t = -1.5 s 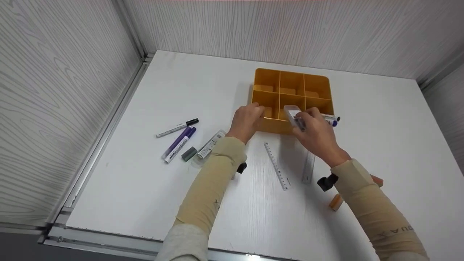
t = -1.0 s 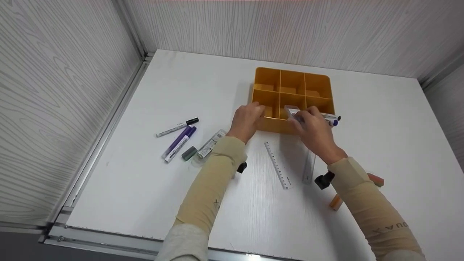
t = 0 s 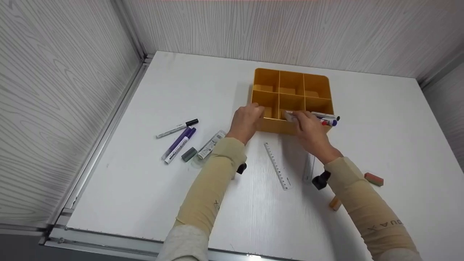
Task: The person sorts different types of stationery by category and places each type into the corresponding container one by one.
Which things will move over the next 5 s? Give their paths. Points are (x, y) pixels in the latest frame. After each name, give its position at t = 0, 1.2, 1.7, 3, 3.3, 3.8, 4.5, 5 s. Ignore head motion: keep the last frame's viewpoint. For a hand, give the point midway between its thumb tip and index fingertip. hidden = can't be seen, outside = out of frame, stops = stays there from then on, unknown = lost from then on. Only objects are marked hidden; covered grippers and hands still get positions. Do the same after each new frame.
red and green eraser: (374, 179) hidden hidden hidden hidden hidden (356, 151) hidden
right hand: (289, 114) (329, 125) (354, 141) (365, 175) (365, 176) (361, 171) (350, 147) (315, 131)

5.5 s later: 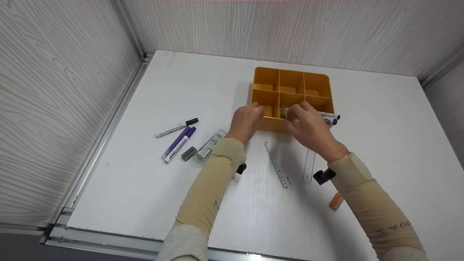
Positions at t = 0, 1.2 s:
right hand: (284, 117) (258, 108)

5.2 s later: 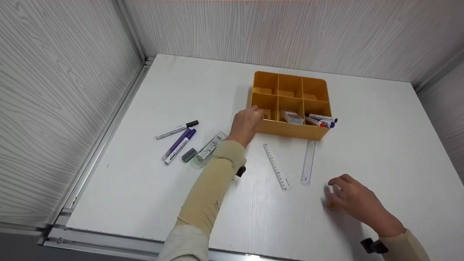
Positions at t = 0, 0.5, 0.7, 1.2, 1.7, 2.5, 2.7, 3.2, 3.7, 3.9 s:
orange eraser: (333, 204) (333, 198) (333, 199) (329, 187) (324, 175) hidden hidden hidden hidden hidden
right hand: (324, 188) (320, 196) (324, 198) (325, 192) (317, 173) (294, 138) (289, 131) (269, 117) (258, 111) (256, 112)

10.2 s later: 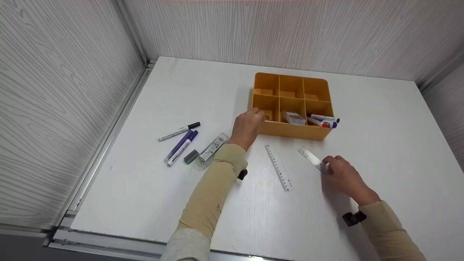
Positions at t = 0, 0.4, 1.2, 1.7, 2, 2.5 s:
transparent ruler with faint markings: (314, 160) (312, 157) (318, 131) (329, 108) (327, 102) (323, 100)
right hand: (320, 165) (322, 158) (329, 137) (335, 113) (334, 106) (330, 102)

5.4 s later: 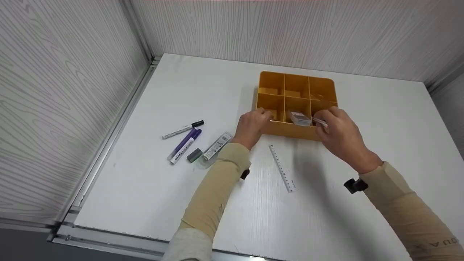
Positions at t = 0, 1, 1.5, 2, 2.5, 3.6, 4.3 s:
clear ruler with black numbers: (282, 168) (282, 168) (281, 167) (282, 166) (283, 167) (307, 143) (330, 113)
right hand: (315, 119) (289, 163) (285, 177) (293, 175) (295, 172) (318, 152) (339, 123)

